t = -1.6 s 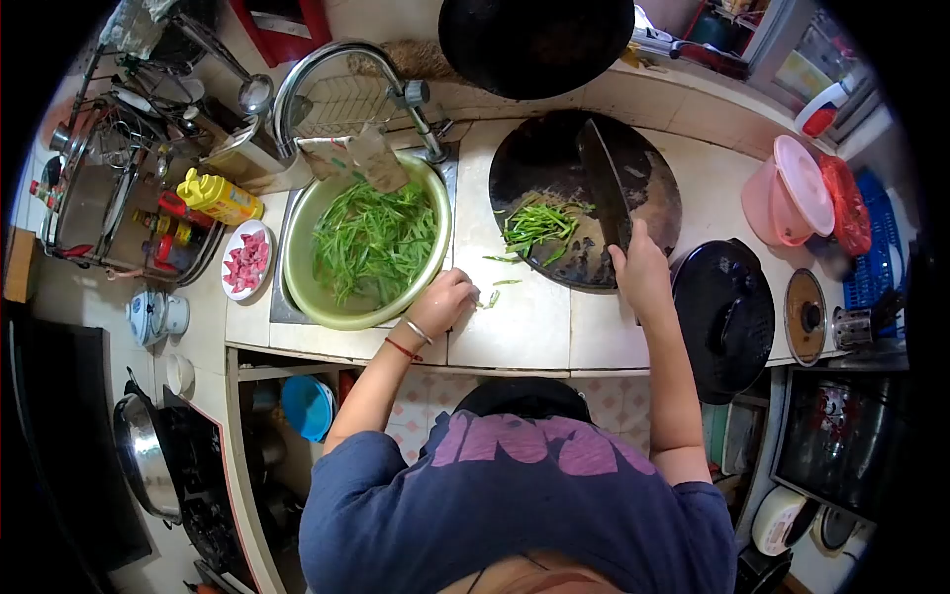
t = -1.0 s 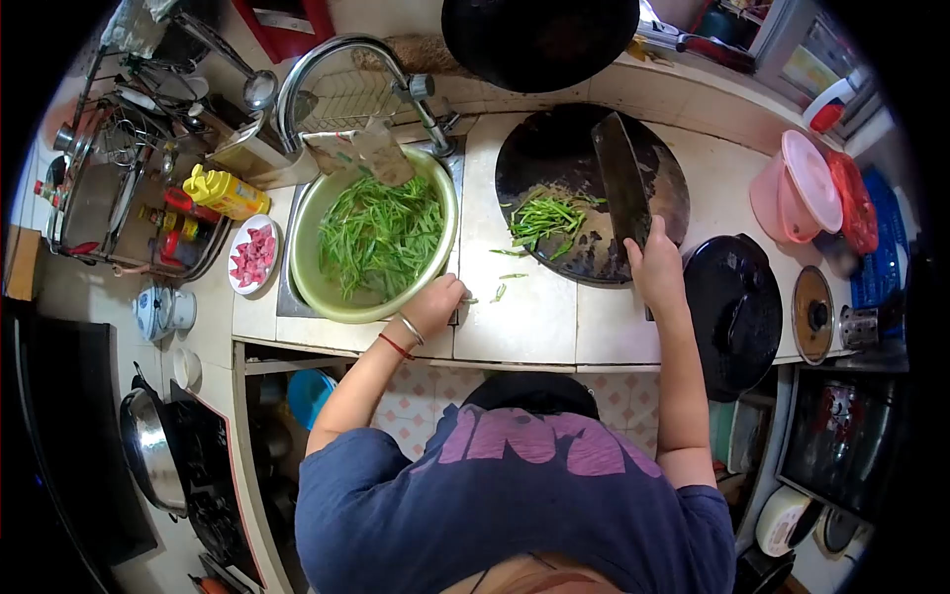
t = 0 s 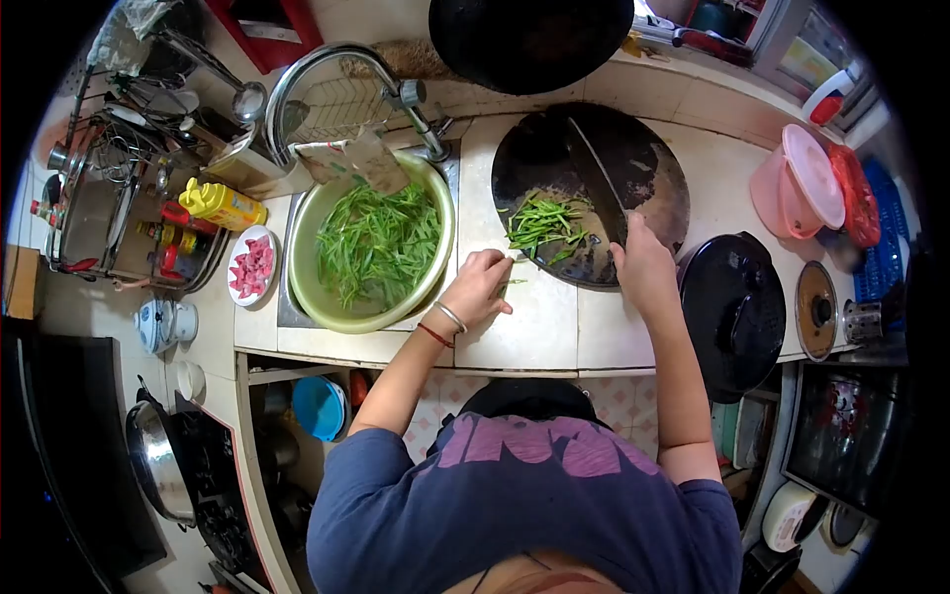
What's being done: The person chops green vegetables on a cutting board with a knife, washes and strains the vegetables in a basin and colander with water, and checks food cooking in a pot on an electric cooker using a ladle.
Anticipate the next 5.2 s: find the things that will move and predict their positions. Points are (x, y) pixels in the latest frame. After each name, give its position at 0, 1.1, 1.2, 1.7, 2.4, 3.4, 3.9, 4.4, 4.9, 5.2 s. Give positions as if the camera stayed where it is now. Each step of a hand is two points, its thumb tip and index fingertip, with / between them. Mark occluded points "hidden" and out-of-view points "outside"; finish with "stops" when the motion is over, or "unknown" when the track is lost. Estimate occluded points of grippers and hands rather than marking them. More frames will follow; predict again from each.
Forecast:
cleaver knife: (600, 186) (608, 182) (608, 181) (595, 193) (595, 185) (563, 170) (560, 188) (570, 179) (557, 193) (555, 168)
pile of green vegetable stems: (545, 224) (568, 223) (572, 221) (566, 226) (562, 222) (556, 230) (558, 229) (560, 225) (559, 222) (556, 217)
left hand: (513, 308)/(513, 261) (587, 251)/(563, 198) (583, 240)/(565, 196) (578, 226)/(573, 204) (575, 227)/(572, 205) (570, 234)/(571, 223) (560, 233)/(559, 229) (566, 239)/(557, 210) (562, 236)/(554, 232) (559, 237)/(553, 232)
right hand: (618, 245)/(634, 227) (620, 248)/(638, 229) (619, 248)/(638, 229) (611, 255)/(629, 233) (610, 247)/(627, 236) (586, 209)/(604, 201) (584, 240)/(599, 227) (597, 230)/(616, 219) (582, 246)/(600, 232) (581, 214)/(599, 202)

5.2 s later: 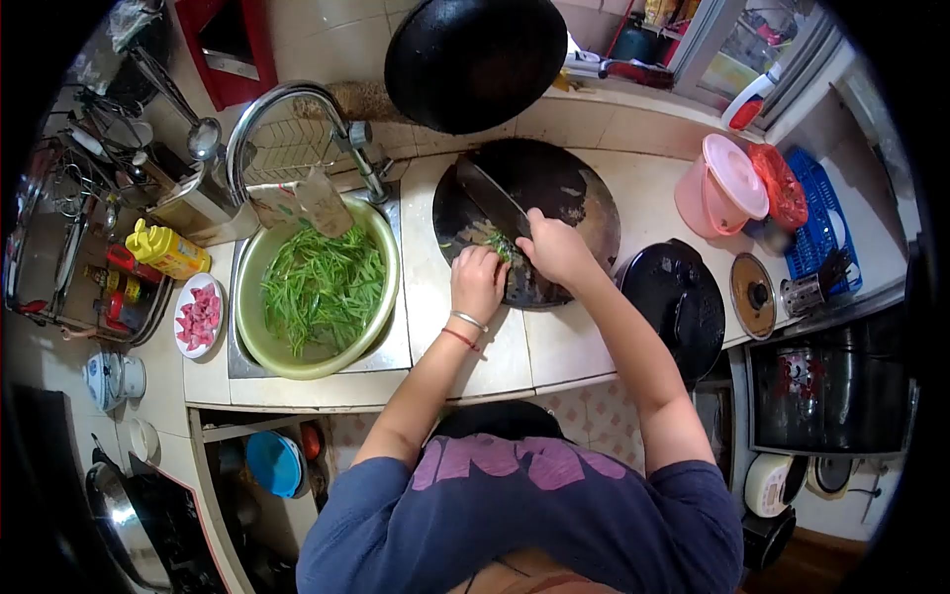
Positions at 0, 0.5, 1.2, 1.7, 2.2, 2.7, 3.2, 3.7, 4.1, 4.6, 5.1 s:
cleaver knife: (496, 200) (480, 214) (476, 219) (500, 208) (496, 213) (494, 232) (503, 204) (484, 210) (482, 222) (490, 203) (494, 210)
left hand: (503, 265)/(497, 260) (499, 268)/(498, 261) (492, 275)/(488, 270) (500, 257)/(500, 250) (502, 262)/(500, 259) (492, 267)/(490, 258) (477, 266)/(490, 255) (488, 259)/(489, 251) (486, 264)/(480, 262) (483, 250)/(485, 229) (484, 255)/(478, 251)
right hand: (522, 241)/(538, 228) (512, 249)/(524, 237) (506, 264)/(519, 252) (532, 256)/(547, 244) (521, 248)/(538, 239) (522, 277)/(538, 266) (525, 246)/(543, 237) (509, 248)/(525, 240) (509, 266)/(526, 255) (516, 250)/(534, 240) (520, 260)/(540, 250)

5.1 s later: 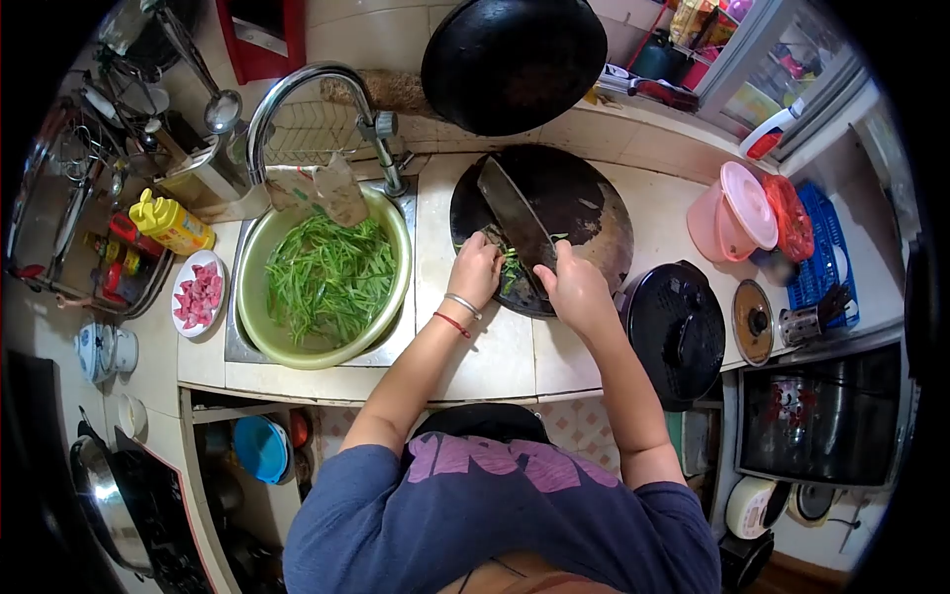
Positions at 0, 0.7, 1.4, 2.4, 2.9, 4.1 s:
cleaver knife: (518, 217) (502, 206) (521, 225) (520, 255) (446, 239) hidden
pile of green vegetable stems: (508, 264) (508, 270) (521, 251) (487, 235) (471, 228) (640, 197)
left hand: (500, 259)/(495, 255) (496, 262)/(499, 257) (495, 246)/(493, 245) (522, 232)/(510, 211) (451, 214)/(458, 197) (639, 175)/(652, 166)
right hand: (539, 269)/(560, 261) (522, 242)/(540, 235) (553, 278)/(565, 270) (506, 292)/(518, 290) (474, 313)/(478, 288) (758, 224)/(767, 204)

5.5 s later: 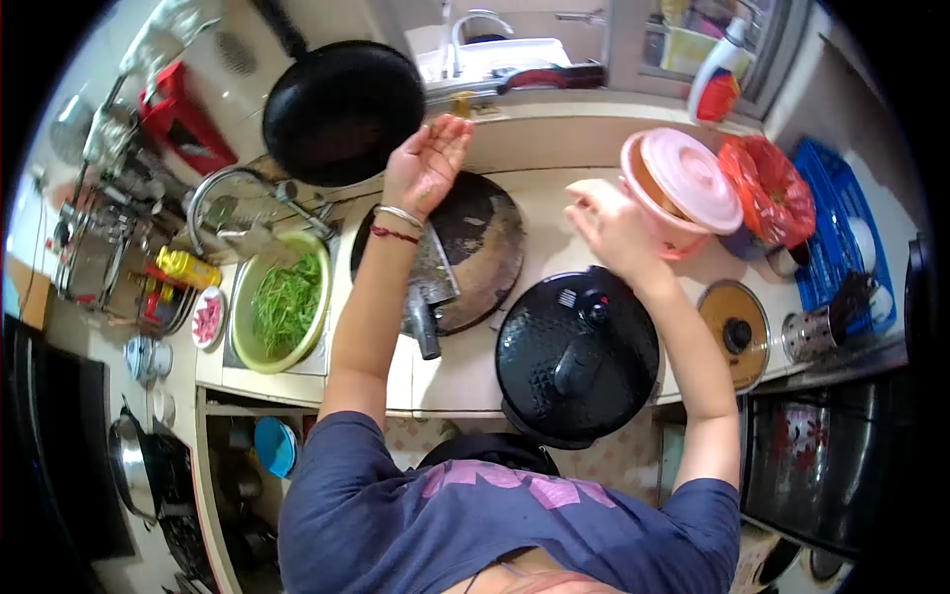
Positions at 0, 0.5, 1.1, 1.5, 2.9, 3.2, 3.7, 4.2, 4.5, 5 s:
cleaver knife: (429, 276) (429, 276) (340, 311) (296, 292) (176, 215) (180, 209) (187, 183) (188, 184) (192, 195) hidden
left hand: (426, 127)/(443, 120) (306, 262)/(310, 260) (305, 322)/(308, 314) (275, 317)/(275, 319) (281, 308)/(282, 298) (274, 296)/(277, 300) (282, 300)/(286, 301) (279, 300)/(284, 302) (274, 292)/(277, 296) (264, 285)/(268, 272)
right hand: (574, 214)/(575, 189) (417, 321)/(432, 284) (308, 354)/(316, 325) (281, 319)/(290, 307) (139, 233)/(147, 222) (138, 225)/(148, 215) (147, 192)/(155, 184) (146, 191)/(154, 179) (152, 199)/(157, 188) (180, 288)/(172, 279)

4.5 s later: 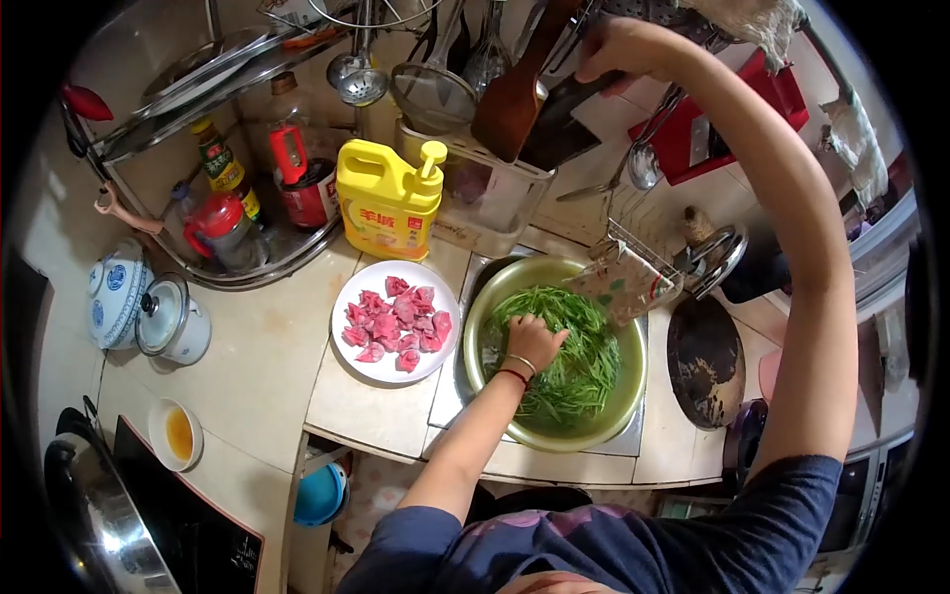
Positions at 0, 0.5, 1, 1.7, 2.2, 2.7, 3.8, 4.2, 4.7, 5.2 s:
round dark cutting board: (705, 364) (705, 364) (705, 364) (699, 363) (702, 371) (683, 414) (465, 573) (514, 501) (537, 450) hidden
left hand: (562, 337)/(544, 338) (560, 324)/(564, 307) (569, 303)/(582, 302) (680, 346)/(663, 324) (682, 348)/(676, 333) (688, 394)/(674, 386) outside/(361, 584) (443, 553)/(438, 550) (447, 578)/(446, 575) (442, 574)/(439, 570)
right hand: (584, 77)/(586, 69) (587, 303)/(587, 278) (590, 374)/(586, 368) (737, 353)/(738, 357) (732, 364)/(733, 371) (710, 392)/(710, 393) (544, 577)/(522, 564) (536, 504)/(538, 501) (562, 439)/(573, 430) (548, 428)/(560, 422)

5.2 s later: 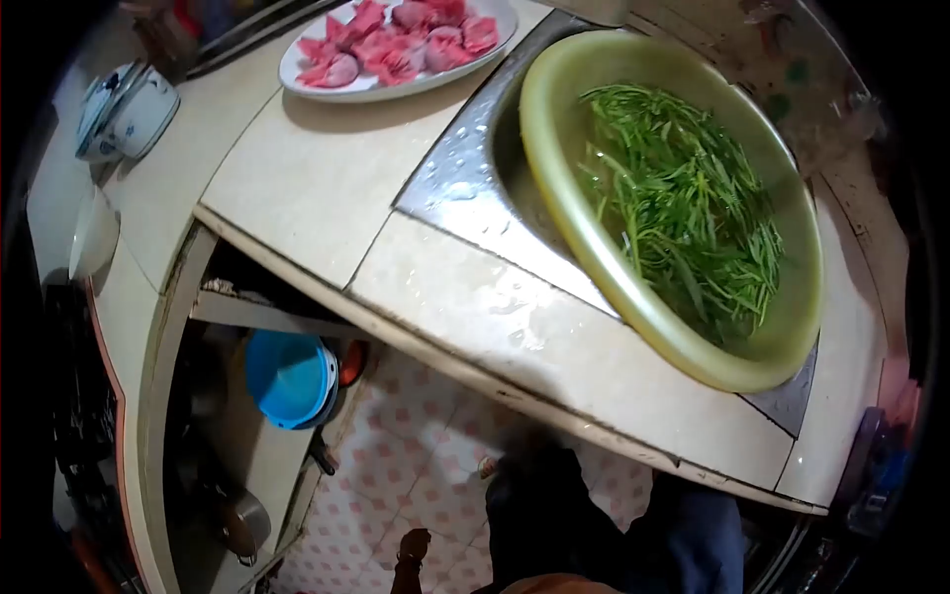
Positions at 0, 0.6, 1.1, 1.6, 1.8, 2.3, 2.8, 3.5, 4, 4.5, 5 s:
bunch of leafy green vegetables: (683, 205) (683, 205) (683, 205) (662, 221) (706, 229) (658, 235) (693, 227) (644, 223) (654, 218) (644, 223) (677, 216)
left hand: (428, 536)/(428, 529) (408, 504)/(407, 498) (752, 279)/(737, 174) (643, 213)/(639, 188) (678, 168)/(688, 161) (633, 296)/(651, 252) (633, 243)/(647, 187) (607, 233)/(611, 205) (622, 206)/(626, 182) (606, 210)/(616, 181) (647, 233)/(646, 181)
right hand: (631, 372)/(647, 369) (625, 387)/(640, 383) (853, 503)/(839, 450) (657, 217)/(659, 203) (718, 216)/(711, 202) (660, 300)/(653, 266) (866, 296)/(870, 282) (861, 271)/(874, 263) (864, 271)/(865, 257) (866, 297)/(868, 287) (875, 328)/(873, 340)

